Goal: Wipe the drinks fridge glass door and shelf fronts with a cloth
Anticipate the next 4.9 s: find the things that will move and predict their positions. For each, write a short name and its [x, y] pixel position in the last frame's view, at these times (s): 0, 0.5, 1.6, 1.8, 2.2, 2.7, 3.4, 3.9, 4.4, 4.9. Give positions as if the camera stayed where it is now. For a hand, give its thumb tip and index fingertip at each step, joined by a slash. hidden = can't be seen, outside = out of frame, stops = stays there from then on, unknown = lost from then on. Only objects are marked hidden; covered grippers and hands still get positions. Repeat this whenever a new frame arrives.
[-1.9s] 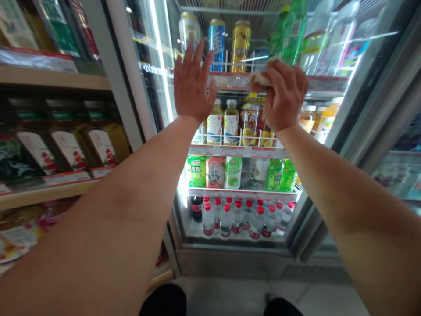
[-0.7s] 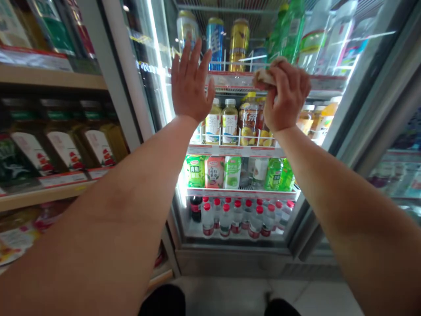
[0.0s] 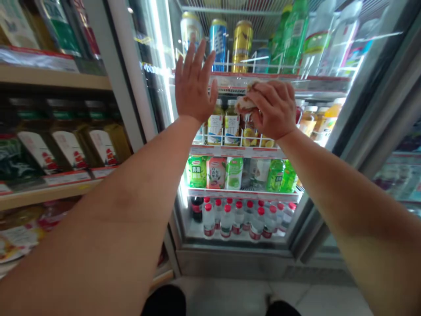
beige and brown cloth: [249, 99] [266, 82] [248, 102] [269, 84] [253, 98] [248, 102] [249, 101] [249, 101] [268, 92] [249, 105]
right hand: [256, 106]/[246, 92] [268, 96]/[260, 79] [253, 113]/[242, 100] [275, 94]/[270, 75] [262, 104]/[252, 89] [253, 111]/[246, 93] [256, 109]/[245, 95] [256, 111]/[245, 94] [268, 101]/[264, 76] [254, 110]/[247, 94]

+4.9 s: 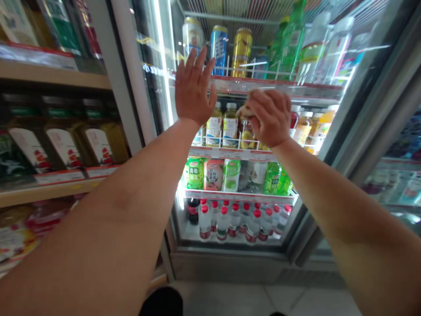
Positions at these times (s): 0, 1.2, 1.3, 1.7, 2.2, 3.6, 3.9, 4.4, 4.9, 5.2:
beige and brown cloth: [247, 109] [245, 111] [245, 112] [246, 110] [268, 99] [292, 101] [254, 117] [241, 85] [303, 113] [318, 113]
right hand: [253, 114]/[246, 98] [248, 121]/[238, 110] [249, 121]/[239, 109] [250, 120]/[242, 106] [268, 108]/[261, 92] [292, 106]/[281, 99] [257, 123]/[245, 120] [245, 89]/[231, 87] [306, 115]/[296, 109] [319, 117]/[308, 113]

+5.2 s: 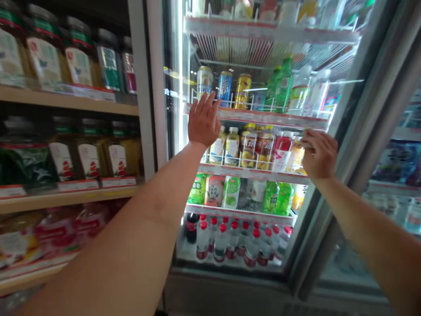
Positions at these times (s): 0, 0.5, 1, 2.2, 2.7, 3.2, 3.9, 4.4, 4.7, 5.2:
beige and brown cloth: [306, 141] [250, 133] [214, 154] [297, 117] [235, 140] [234, 110] [299, 131] [235, 141] [224, 127] [288, 124]
right hand: [308, 144]/[298, 140] [255, 136]/[245, 136] [214, 163]/[208, 162] [301, 119]/[288, 116] [236, 145]/[227, 147] [233, 113]/[227, 117] [302, 133]/[290, 132] [237, 147]/[228, 148] [230, 127]/[220, 131] [291, 129]/[280, 124]

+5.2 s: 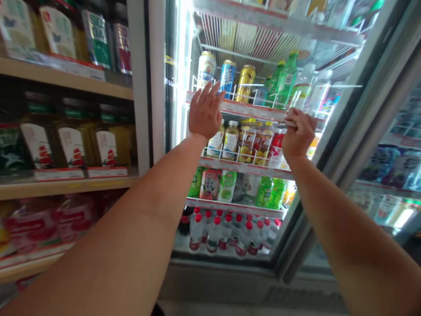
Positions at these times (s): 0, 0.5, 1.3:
beige and brown cloth: [290, 121] [311, 114] [232, 116]
right hand: [292, 126]/[283, 121] [291, 122]/[284, 115] [233, 116]/[226, 121]

